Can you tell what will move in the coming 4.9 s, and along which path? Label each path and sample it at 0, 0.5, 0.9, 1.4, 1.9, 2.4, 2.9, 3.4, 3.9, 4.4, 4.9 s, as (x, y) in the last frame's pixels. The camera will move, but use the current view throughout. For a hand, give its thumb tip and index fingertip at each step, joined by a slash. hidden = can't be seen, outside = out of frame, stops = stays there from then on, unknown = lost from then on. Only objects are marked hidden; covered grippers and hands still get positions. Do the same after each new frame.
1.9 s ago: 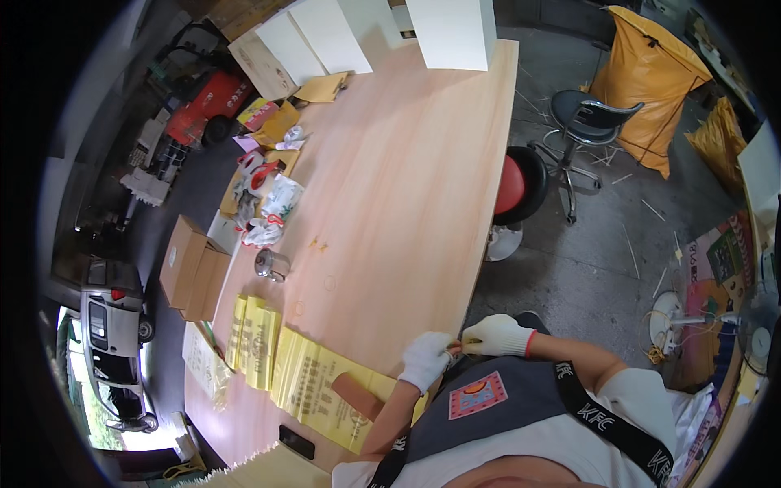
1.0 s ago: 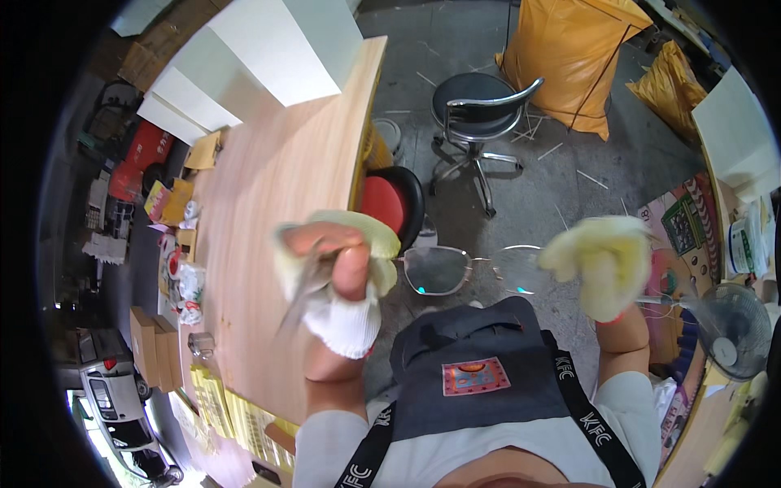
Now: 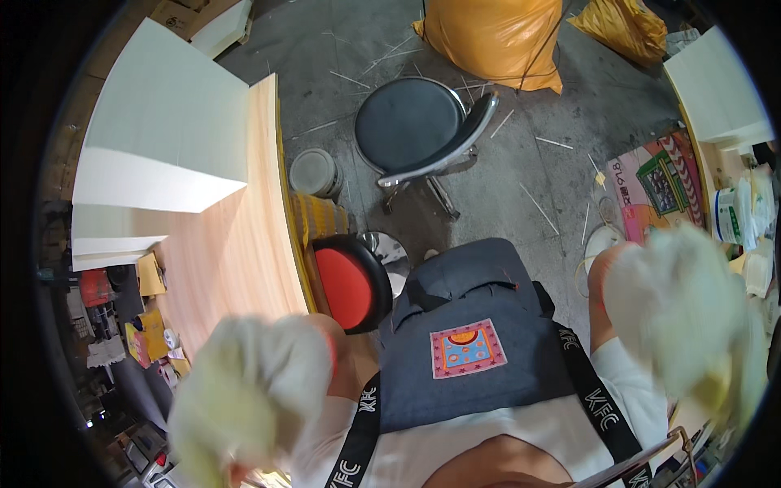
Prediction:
black swivel chair: (415, 132) (425, 134) (492, 116) (576, 115) (592, 102) hidden hidden hidden hidden hidden hidden
bunch of white paper sheets: hidden hidden hidden hidden hidden hidden hidden (103, 92) (114, 75) (94, 106) (93, 103)
left hand: (275, 329)/(198, 321) (400, 188)/(407, 182) (479, 167)/(489, 155) (528, 175)/(531, 155) (392, 180)/(386, 163) (220, 174)/(213, 164) (99, 167)/(80, 184) (98, 184)/(87, 197) (99, 82)/(97, 78) (124, 65)/(125, 63) (134, 43)/(125, 49)
right hand: (666, 332)/(673, 331) (477, 149)/(476, 149) (549, 138)/(541, 135) (633, 148)/(626, 139) (520, 70)/(511, 65) (283, 32)/(276, 32) (167, 12)/(171, 7) (153, 26)/(159, 21) (139, 33)/(159, 26) unknown

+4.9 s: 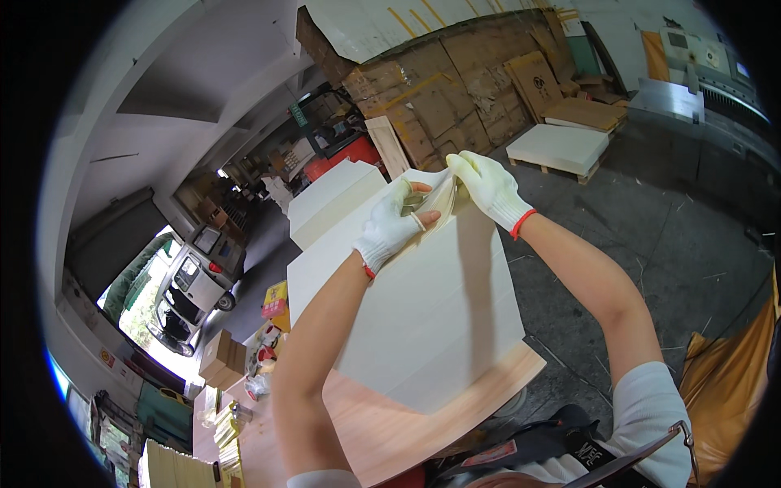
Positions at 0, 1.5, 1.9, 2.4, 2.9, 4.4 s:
left hand: (438, 215)/(430, 194) (438, 218)/(430, 202) (421, 201)/(427, 184) (425, 206)/(434, 198) (438, 217)/(436, 198) (443, 213)/(437, 194)
right hand: (452, 158)/(461, 178) (449, 163)/(461, 181) (453, 174)/(475, 179) (450, 169)/(466, 182) (456, 167)/(467, 183) (457, 166)/(464, 183)

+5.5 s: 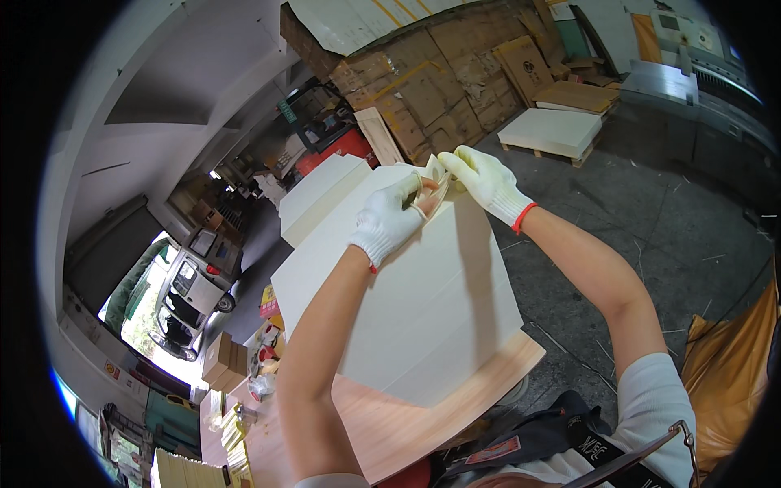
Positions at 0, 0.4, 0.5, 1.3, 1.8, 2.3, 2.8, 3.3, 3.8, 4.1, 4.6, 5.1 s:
right hand: (442, 156)/(453, 172) (452, 178)/(474, 181) (449, 184)/(468, 180) (447, 161)/(457, 173) (453, 176)/(475, 182) (440, 174)/(455, 175) (444, 160)/(457, 178) (447, 161)/(457, 177) (448, 162)/(458, 177) (450, 164)/(460, 177) (448, 169)/(457, 177) (447, 154)/(449, 187)

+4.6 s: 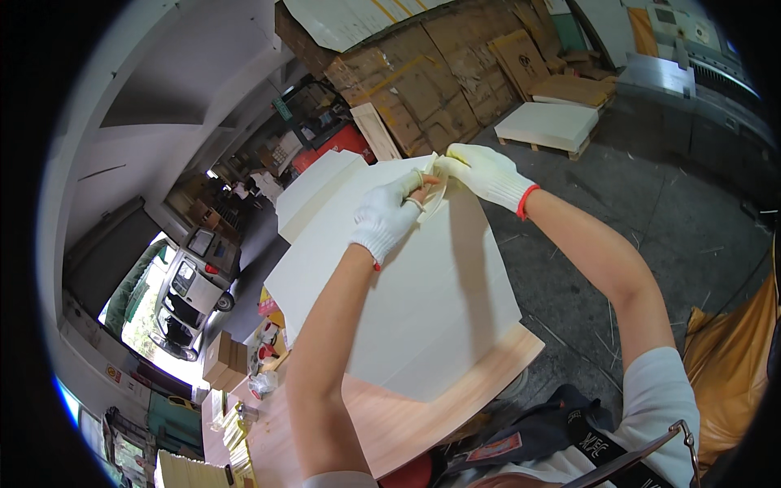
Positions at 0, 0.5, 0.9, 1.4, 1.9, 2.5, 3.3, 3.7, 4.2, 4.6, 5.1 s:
tall stack of white paper: (419, 290) (419, 290) (419, 290) (419, 290) (419, 290) (419, 290) (436, 308) (427, 326) (441, 341) (424, 326) (427, 327)
bunch of white paper sheets: (340, 228) (337, 231) (342, 241) (391, 290) (256, 410) (349, 436) (368, 452) stops
left hand: (422, 191)/(432, 186) (432, 201)/(429, 174) (424, 313)/(414, 280) (321, 350)/(351, 340) (314, 470)/(311, 451) (385, 459)/(384, 455) (368, 365)/(371, 363) (364, 385)/(367, 382) (375, 425)/(376, 420) (284, 398)/(280, 384) (363, 265)/(372, 240)
right hand: (443, 162)/(452, 171) (442, 147)/(445, 180) (409, 188)/(409, 196) (534, 167)/(522, 195) (343, 268)/(324, 223) (414, 249)/(398, 218) (487, 279)/(493, 274) (489, 286)/(496, 282) (520, 306)/(528, 305) (511, 258)/(513, 267) (488, 172)/(515, 199)

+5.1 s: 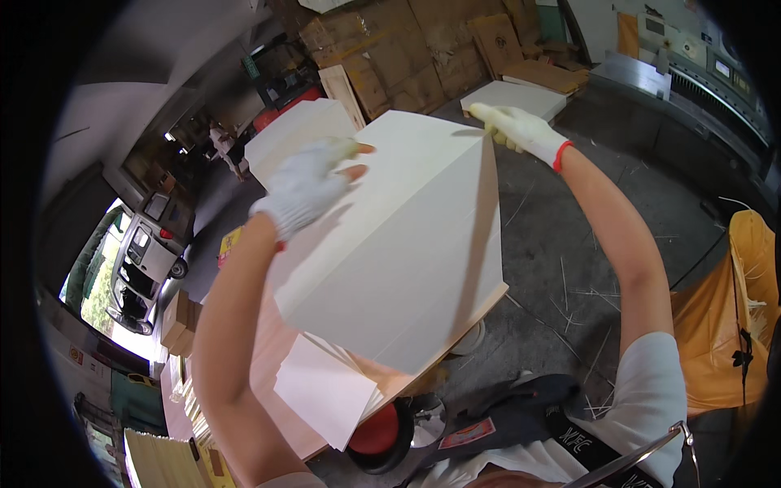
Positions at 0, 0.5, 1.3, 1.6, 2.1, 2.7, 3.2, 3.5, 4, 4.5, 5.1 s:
left hand: (356, 171)/(364, 152) (408, 160)/(405, 151) (437, 159)/(421, 134) (426, 138)/(417, 111) (431, 153)/(425, 133) (432, 157)/(425, 139) (441, 161)/(432, 141) (436, 162)/(435, 137) (425, 152)/(428, 129) (428, 154)/(424, 140) (425, 147)/(426, 133)
right hand: (472, 107)/(491, 138) (444, 124)/(468, 116) (455, 96)/(457, 122) (451, 98)/(459, 124) (453, 97)/(459, 123) (450, 99)/(461, 123) (452, 100)/(462, 124) (452, 99)/(461, 122) (461, 140)/(476, 140) (450, 99)/(457, 127) (456, 103)/(459, 126)

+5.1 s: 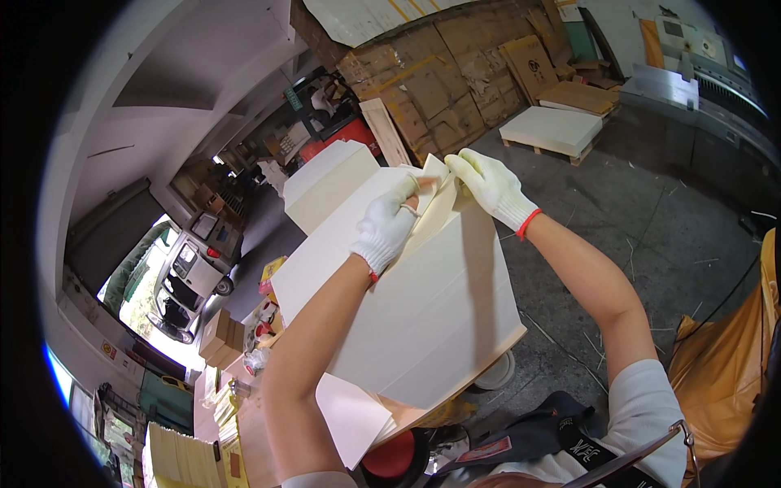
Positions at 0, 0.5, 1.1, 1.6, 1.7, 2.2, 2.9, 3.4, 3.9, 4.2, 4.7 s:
left hand: (424, 204)/(427, 188) (429, 206)/(432, 190) (437, 207)/(438, 192) (435, 217)/(442, 192) (433, 219)/(441, 189) (431, 208)/(432, 184) (441, 218)/(431, 197) (435, 213)/(434, 198) (426, 209)/(436, 193) (433, 211)/(440, 193) (430, 209)/(442, 202)
right hand: (450, 158)/(460, 178) (452, 158)/(461, 177) (453, 158)/(463, 176) (453, 156)/(462, 177) (455, 155)/(467, 175) (456, 196)/(472, 184) (453, 161)/(462, 182) (453, 164)/(462, 179) (453, 160)/(463, 181) (461, 165)/(474, 178) (456, 173)/(468, 182)

